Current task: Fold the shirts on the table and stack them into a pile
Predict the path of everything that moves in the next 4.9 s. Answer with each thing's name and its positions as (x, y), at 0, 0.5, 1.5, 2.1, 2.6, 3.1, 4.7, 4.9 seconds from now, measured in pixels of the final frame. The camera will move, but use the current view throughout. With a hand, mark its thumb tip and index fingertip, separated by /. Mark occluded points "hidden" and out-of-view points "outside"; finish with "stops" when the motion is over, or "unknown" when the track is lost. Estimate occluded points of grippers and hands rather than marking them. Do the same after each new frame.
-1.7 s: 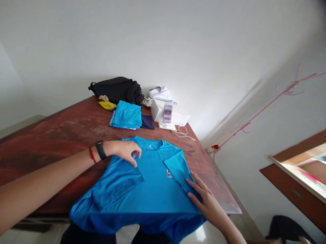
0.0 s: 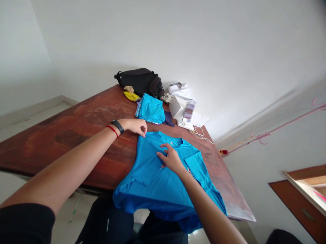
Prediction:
blue T-shirt with chest logo: (162, 178) (162, 175) (164, 173) (169, 177) (175, 175) (183, 177) (176, 178) (173, 178)
left hand: (144, 137)/(144, 136) (142, 137)/(140, 134) (145, 131)/(142, 130) (134, 182)/(136, 160) (125, 185)/(135, 183) (154, 166)/(158, 157) outside/(215, 238) (231, 239)/(212, 224)
right hand: (157, 153)/(159, 148) (160, 155)/(163, 151) (160, 173)/(164, 159) (160, 174)/(162, 159) (160, 175)/(160, 160) unknown

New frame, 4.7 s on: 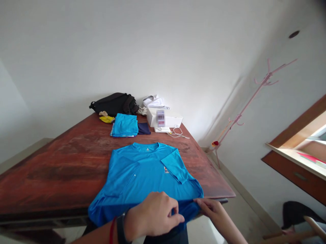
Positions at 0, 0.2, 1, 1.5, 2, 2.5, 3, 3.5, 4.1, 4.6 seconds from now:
blue T-shirt with chest logo: (148, 180) (147, 181) (145, 180) (145, 181) (145, 182) (143, 182) (140, 189) (142, 192) (145, 186) (146, 184)
left hand: (186, 220)/(180, 220) (199, 218)/(187, 211) (190, 197)/(187, 202) (188, 195)/(185, 201) (184, 196)/(177, 205) (163, 228)/(166, 212) (159, 215)/(166, 212) (159, 216)/(167, 216) (151, 212)/(159, 212) (153, 202)/(157, 207)
right hand: (196, 201)/(195, 209) (194, 190)/(187, 190) (173, 212)/(171, 214) (178, 213)/(175, 207) (186, 208)/(179, 210) (185, 194)/(176, 190) (169, 223)/(164, 198) (157, 223)/(152, 208) (144, 214)/(143, 199) (148, 206)/(145, 193)

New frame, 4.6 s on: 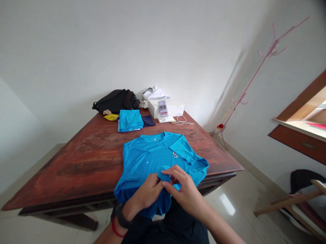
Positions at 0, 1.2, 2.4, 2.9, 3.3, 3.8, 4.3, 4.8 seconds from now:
blue T-shirt with chest logo: (159, 167) (158, 173) (159, 175) (155, 171) (157, 171) (157, 167) (156, 167) (154, 170)
left hand: (167, 180)/(172, 184) (150, 194)/(157, 185) unknown
right hand: (164, 183)/(159, 174) (201, 163)/(187, 148) (229, 143)/(226, 143) (233, 149)/(232, 145) (231, 141)/(228, 144) (206, 150)/(206, 149) (209, 148)/(210, 149) (194, 188)/(187, 177)

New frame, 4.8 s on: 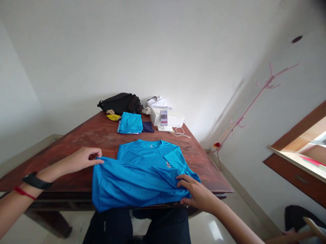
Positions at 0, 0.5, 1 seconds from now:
left hand: (104, 160)/(98, 161) (101, 163)/(94, 165) (101, 165)/(94, 167)
right hand: (182, 202)/(177, 189) (190, 183)/(188, 185) (194, 178)/(193, 182)

